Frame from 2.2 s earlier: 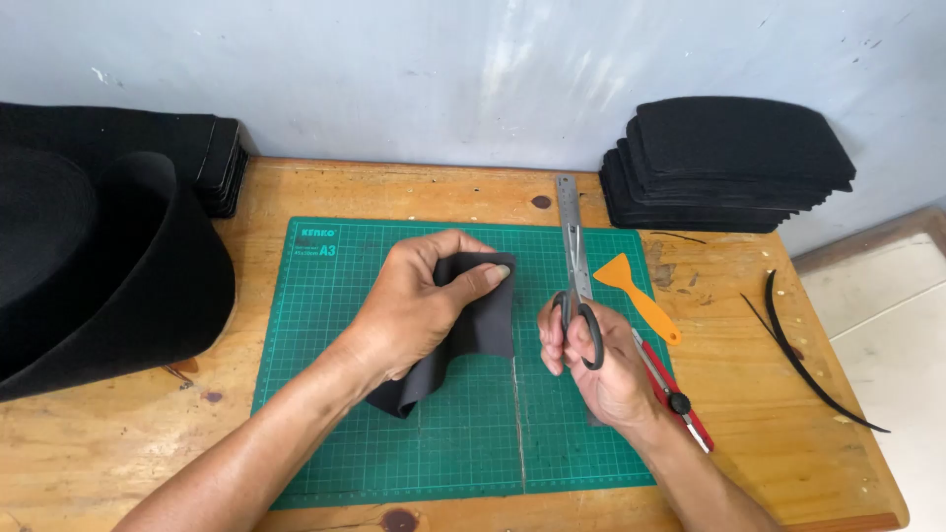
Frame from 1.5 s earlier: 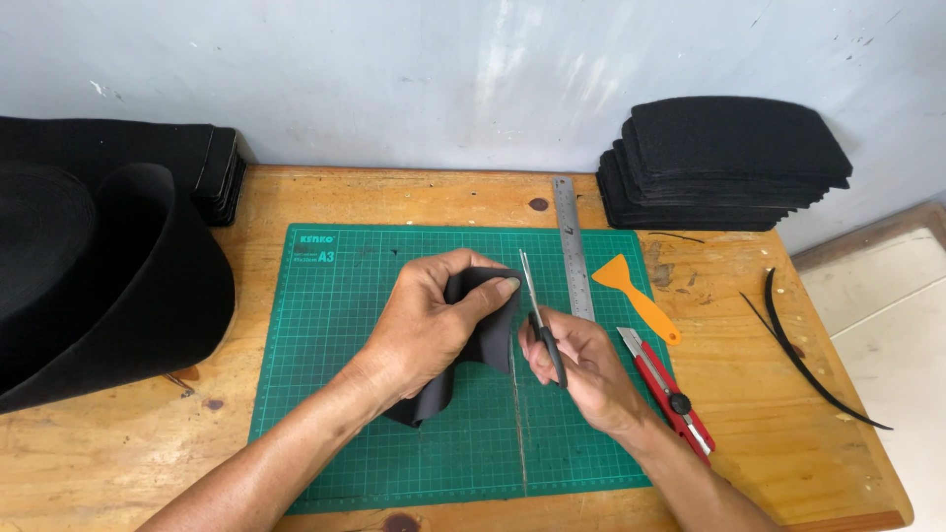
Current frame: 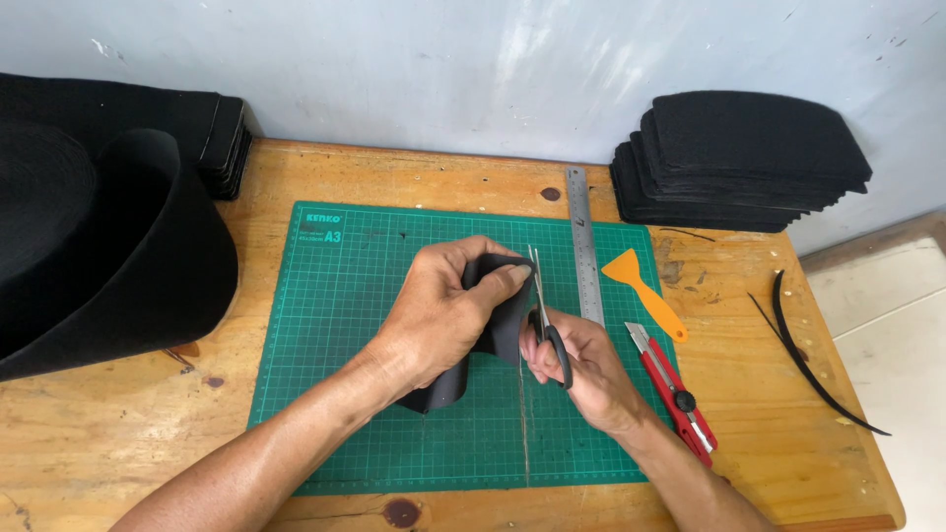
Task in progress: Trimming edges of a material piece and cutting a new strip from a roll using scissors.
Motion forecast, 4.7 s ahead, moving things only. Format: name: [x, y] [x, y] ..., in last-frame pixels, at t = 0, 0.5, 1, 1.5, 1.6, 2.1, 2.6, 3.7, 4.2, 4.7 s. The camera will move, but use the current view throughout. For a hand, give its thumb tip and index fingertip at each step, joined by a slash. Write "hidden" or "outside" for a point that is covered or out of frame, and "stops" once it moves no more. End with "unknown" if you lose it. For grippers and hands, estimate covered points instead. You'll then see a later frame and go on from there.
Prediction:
black-handled scissors: [545, 321] [544, 321] [543, 322] [544, 321] [543, 322] [545, 323] [546, 326] [544, 321] [555, 313] [586, 293]
right hand: [535, 343]/[532, 366] [535, 342]/[532, 367] [534, 345]/[534, 369] [533, 343]/[530, 366] [532, 342]/[532, 369] [537, 350]/[540, 372] [544, 350]/[535, 374] [535, 347]/[552, 375] [549, 337]/[545, 360] [576, 307]/[557, 332]

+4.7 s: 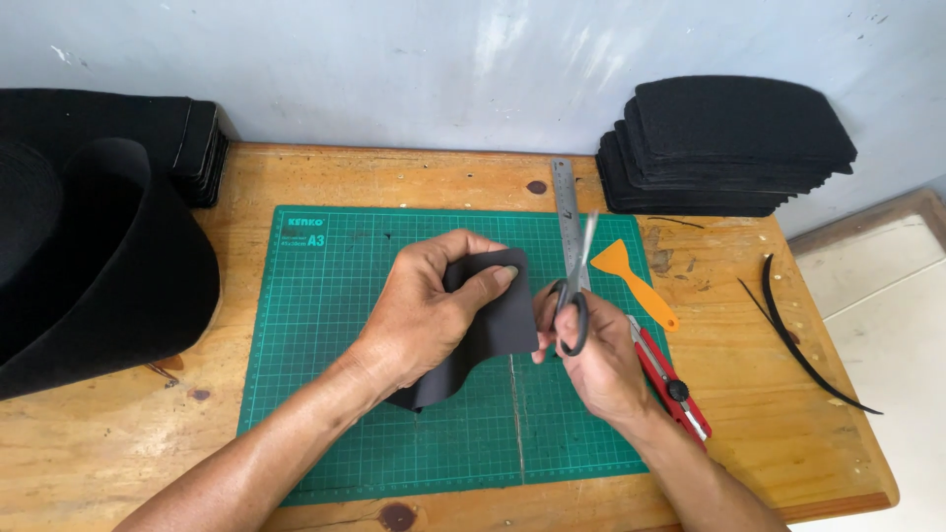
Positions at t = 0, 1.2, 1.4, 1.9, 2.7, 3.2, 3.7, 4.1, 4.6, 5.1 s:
black-handled scissors: [572, 288] [541, 312] [536, 316] stops
left hand: [504, 270]/[514, 263] [529, 271]/[538, 278] [504, 262]/[513, 268] stops
right hand: [563, 303]/[545, 329] [535, 336]/[528, 360] [522, 344]/[522, 363] [519, 341]/[526, 366] [524, 339]/[527, 370] [523, 344]/[530, 372] [525, 341]/[530, 369] [523, 339]/[531, 368] [520, 344]/[530, 371] [528, 344]/[522, 370]

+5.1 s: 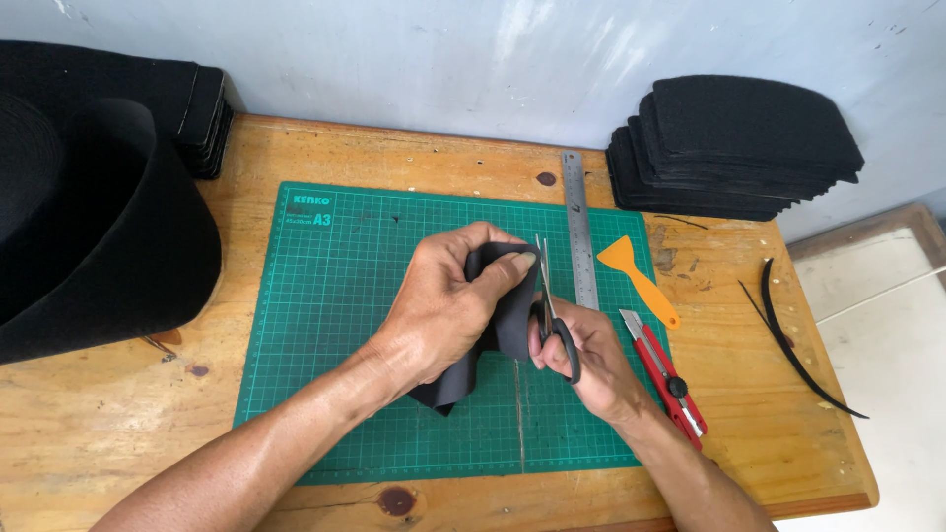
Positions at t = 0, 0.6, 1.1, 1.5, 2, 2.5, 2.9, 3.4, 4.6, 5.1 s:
black-handled scissors: [550, 312] [547, 310] [547, 308] [548, 312] [546, 310] [549, 311] [551, 314] [550, 312] [547, 312] [567, 301]
right hand: [542, 335]/[531, 361] [532, 337]/[528, 361] [531, 337]/[532, 361] [536, 339]/[530, 366] [533, 337]/[534, 358] [531, 336]/[531, 355] [538, 342]/[534, 362] [541, 341]/[540, 364] [533, 338]/[540, 366] [562, 325]/[558, 354]

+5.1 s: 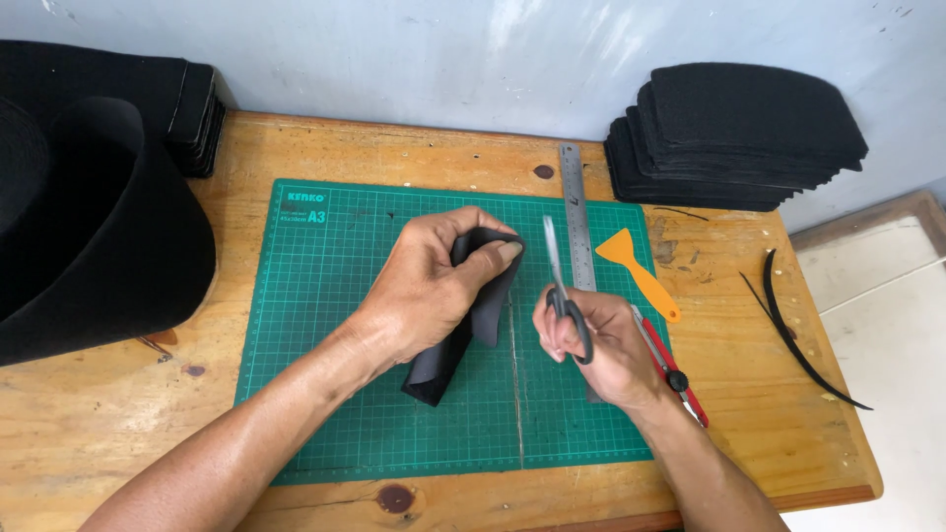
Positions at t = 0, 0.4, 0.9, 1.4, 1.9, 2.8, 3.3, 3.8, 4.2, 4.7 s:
black-handled scissors: [563, 296] [623, 258] [606, 274] [664, 250] [592, 288] [549, 305] [547, 308] [546, 305] stops
right hand: [558, 320]/[554, 349] [626, 284]/[585, 308] [609, 298]/[581, 316] [641, 276]/[627, 278] [578, 312]/[577, 337] [535, 331]/[536, 353] [542, 330]/[537, 354] [543, 330]/[536, 357] [534, 334]/[539, 360] [524, 326]/[542, 358]

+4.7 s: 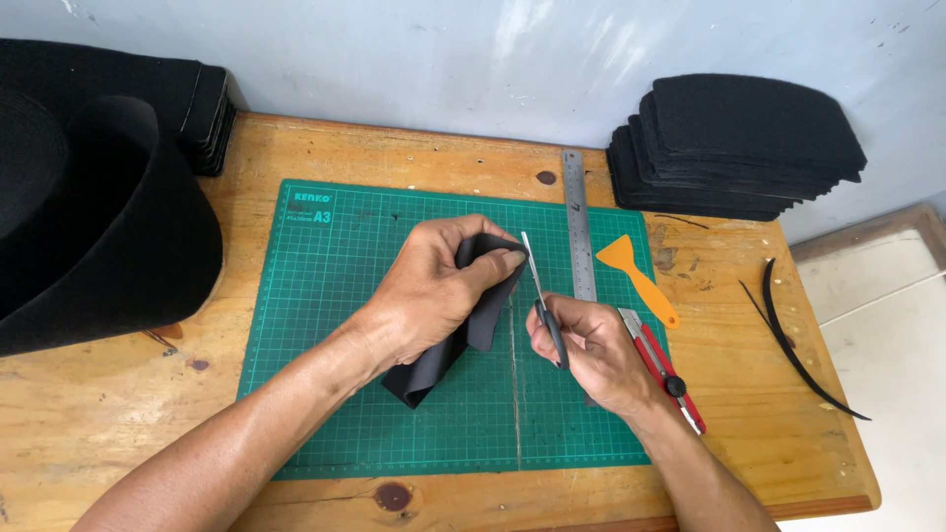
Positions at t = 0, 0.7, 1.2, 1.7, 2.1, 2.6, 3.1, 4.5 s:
black rectangular material piece: [475, 324] [451, 370] [518, 337] [503, 333] [511, 356] [489, 256] [455, 286] [474, 351]
black-handled scissors: [542, 303] [541, 285] [616, 261] [650, 243] [609, 252] [656, 235] [528, 307] [552, 296]
left hand: [513, 261]/[526, 262] [526, 272]/[521, 271] [526, 290]/[543, 280] [531, 271]/[538, 278] [543, 308]/[537, 305] [409, 202]/[391, 167] [428, 174]/[412, 163] [506, 247]/[510, 250]
right hand: [525, 326]/[542, 359] [531, 320]/[570, 288] [584, 290]/[614, 260] [614, 267]/[643, 248] [578, 278]/[614, 252] [625, 253]/[663, 237] [525, 352]/[536, 330] [535, 321]/[546, 339]

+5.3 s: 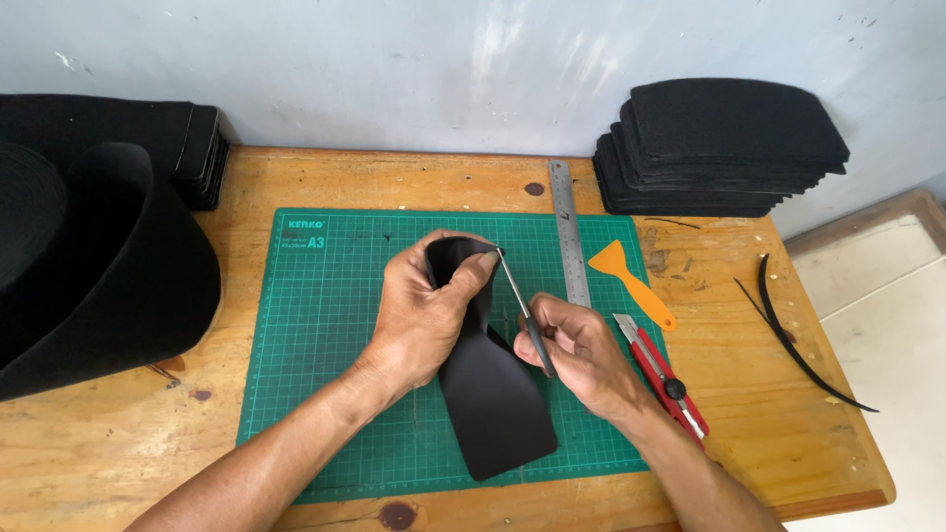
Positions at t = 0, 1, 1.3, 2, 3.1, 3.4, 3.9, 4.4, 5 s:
black rectangular material piece: [480, 369] [480, 375] [481, 375] [494, 393] [480, 386] [465, 387] [447, 388] [421, 387] [406, 387]
left hand: [483, 255]/[490, 255] [490, 257]/[495, 259] [491, 257]/[495, 260] [512, 275]/[513, 284] [509, 273]/[515, 279] [509, 274]/[517, 280] [507, 282]/[511, 285] [497, 283]/[499, 291] [490, 287]/[489, 295]
right hand: [507, 337]/[533, 355] [506, 339]/[533, 359] [506, 336]/[533, 357] [510, 354]/[520, 370] [519, 355]/[523, 369] [517, 358]/[522, 371] [520, 359]/[518, 370] [519, 365]/[526, 375] [515, 369]/[528, 382]

